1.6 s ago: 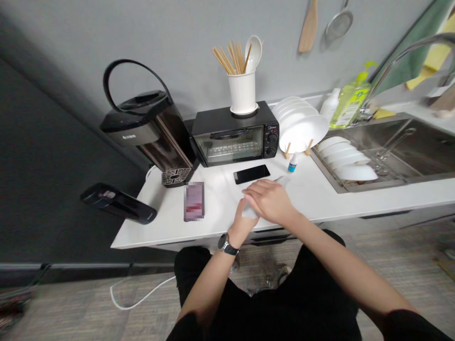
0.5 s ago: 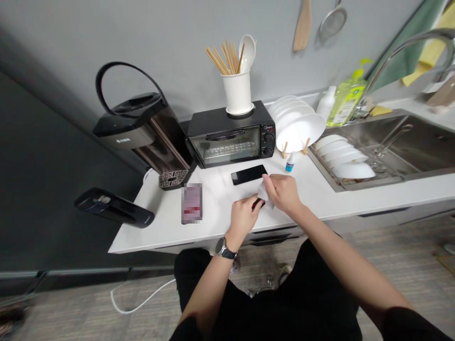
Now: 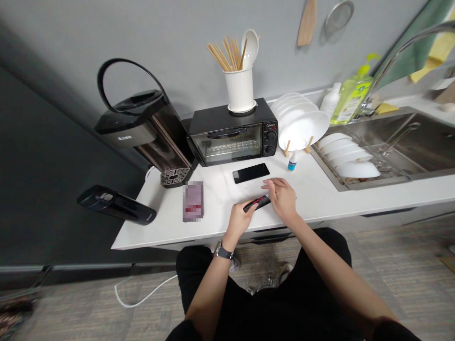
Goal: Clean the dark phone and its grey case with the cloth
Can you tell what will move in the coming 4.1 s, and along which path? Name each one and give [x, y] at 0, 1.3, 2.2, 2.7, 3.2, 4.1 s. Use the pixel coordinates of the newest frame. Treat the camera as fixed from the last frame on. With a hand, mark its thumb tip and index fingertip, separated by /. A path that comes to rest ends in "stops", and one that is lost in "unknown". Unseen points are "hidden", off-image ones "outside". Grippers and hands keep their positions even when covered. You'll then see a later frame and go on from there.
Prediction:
dark phone: [258, 202] hidden [268, 199] stops
right hand: [269, 182]/[262, 191] [243, 206]/[243, 198] stops

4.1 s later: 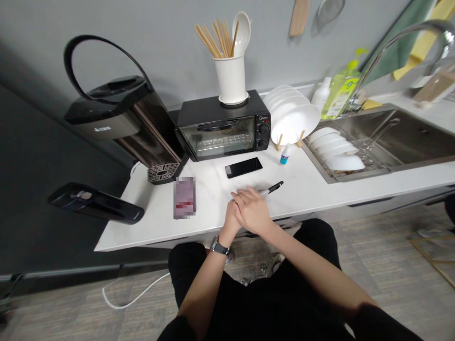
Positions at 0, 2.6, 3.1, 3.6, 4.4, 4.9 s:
right hand: [240, 201]/[235, 194] [248, 190]/[249, 193] [253, 187]/[251, 187] [256, 184]/[254, 186] [236, 201]/[234, 197] [238, 201]/[233, 194]

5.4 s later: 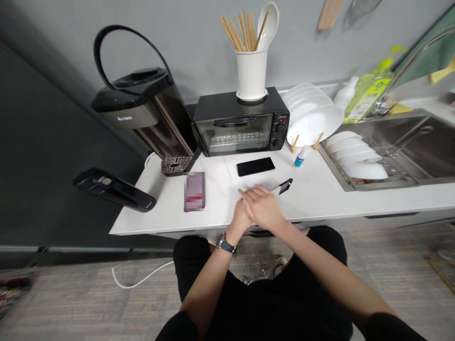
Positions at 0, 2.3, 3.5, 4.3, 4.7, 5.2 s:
dark phone: [272, 192] [275, 194] [270, 195] [274, 192] [275, 202] [272, 186]
light grey cloth: hidden hidden [284, 182] hidden hidden [278, 192]
left hand: [257, 201]/[261, 204] [255, 202]/[259, 203] [263, 199]/[267, 196] [256, 201]/[259, 199] [275, 202]/[277, 196] [272, 190]/[275, 184]
right hand: [247, 197]/[243, 191] [244, 199]/[242, 191] [274, 179]/[269, 179] [248, 196]/[244, 189] [282, 178]/[267, 187] [289, 172]/[269, 188]

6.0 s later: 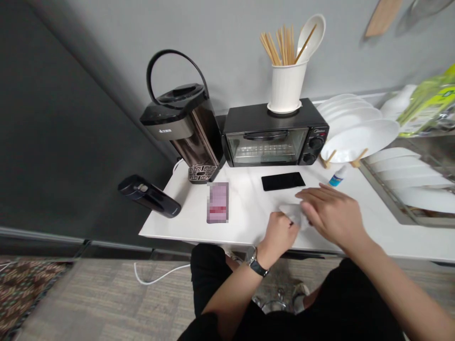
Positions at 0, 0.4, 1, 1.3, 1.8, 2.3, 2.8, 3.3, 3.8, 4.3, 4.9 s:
dark phone: [294, 218] [295, 213] [297, 217] [303, 218] [309, 224] [304, 216] [304, 213] [306, 214] stops
light grey cloth: [294, 212] [297, 211] [296, 213] [303, 212] [352, 204] [306, 203] [295, 204] [294, 209] [291, 214] [297, 215] [300, 216]
left hand: [295, 221]/[299, 229] [291, 217]/[295, 224] [292, 215]/[295, 225] [296, 213]/[296, 227] [281, 225]/[291, 218] [288, 232]/[286, 208] stops
right hand: [297, 203]/[294, 201] [295, 197]/[290, 197] [299, 196]/[293, 199] [308, 195]/[304, 204] [361, 191]/[344, 210] [305, 220]/[300, 204] [293, 228]/[292, 208] [288, 228]/[289, 208] [285, 233]/[285, 211] [288, 235]/[288, 211] [304, 233]/[302, 210]

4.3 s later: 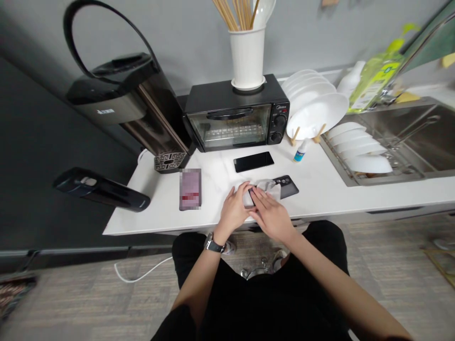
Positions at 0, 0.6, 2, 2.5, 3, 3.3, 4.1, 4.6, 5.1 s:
dark phone: [275, 189] [273, 190] [267, 193] [264, 190] [270, 191] [269, 192] [275, 191] [275, 191] [279, 191]
light grey cloth: [264, 190] [267, 191] [280, 190] [278, 186] [253, 204] [272, 194] [254, 193] stops
right hand: [257, 209]/[257, 188] [271, 205]/[269, 185] [273, 205]/[279, 181] [265, 207]/[268, 182] [249, 223]/[250, 197] [270, 211]/[268, 189] [246, 221]/[252, 191] [254, 221]/[257, 192] [257, 221]/[260, 193]

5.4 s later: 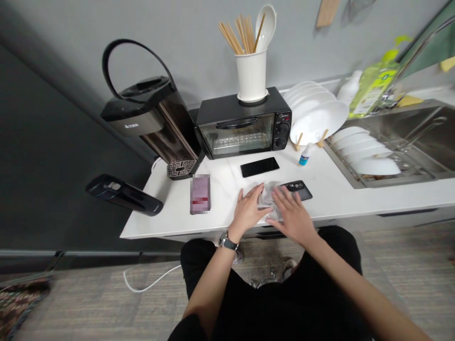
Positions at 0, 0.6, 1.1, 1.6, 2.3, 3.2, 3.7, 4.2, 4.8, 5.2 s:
light grey cloth: [269, 199] [279, 188] [284, 183] [298, 182] [304, 184] [290, 200] [278, 206] [267, 208] [285, 202] [264, 208]
silver-grey phone with black screen: [259, 167] [262, 167] [259, 161] [279, 196] [280, 202] [276, 205] [279, 205] stops
left hand: [270, 208]/[265, 184] [259, 183]/[254, 164] [246, 169]/[250, 164] [273, 201]/[267, 196] [274, 216]/[271, 194] [268, 223]/[260, 188] [267, 222]/[261, 189] [266, 221]/[261, 189] [268, 221]/[262, 189] [265, 218]/[262, 189]
right hand: [270, 216]/[276, 190] [284, 197]/[280, 185] [295, 181]/[288, 181] [306, 182]/[301, 194] [308, 184]/[302, 183] [289, 218]/[283, 200] [277, 230]/[273, 207] [268, 235]/[264, 210] [278, 227]/[276, 205] [257, 239]/[256, 213]

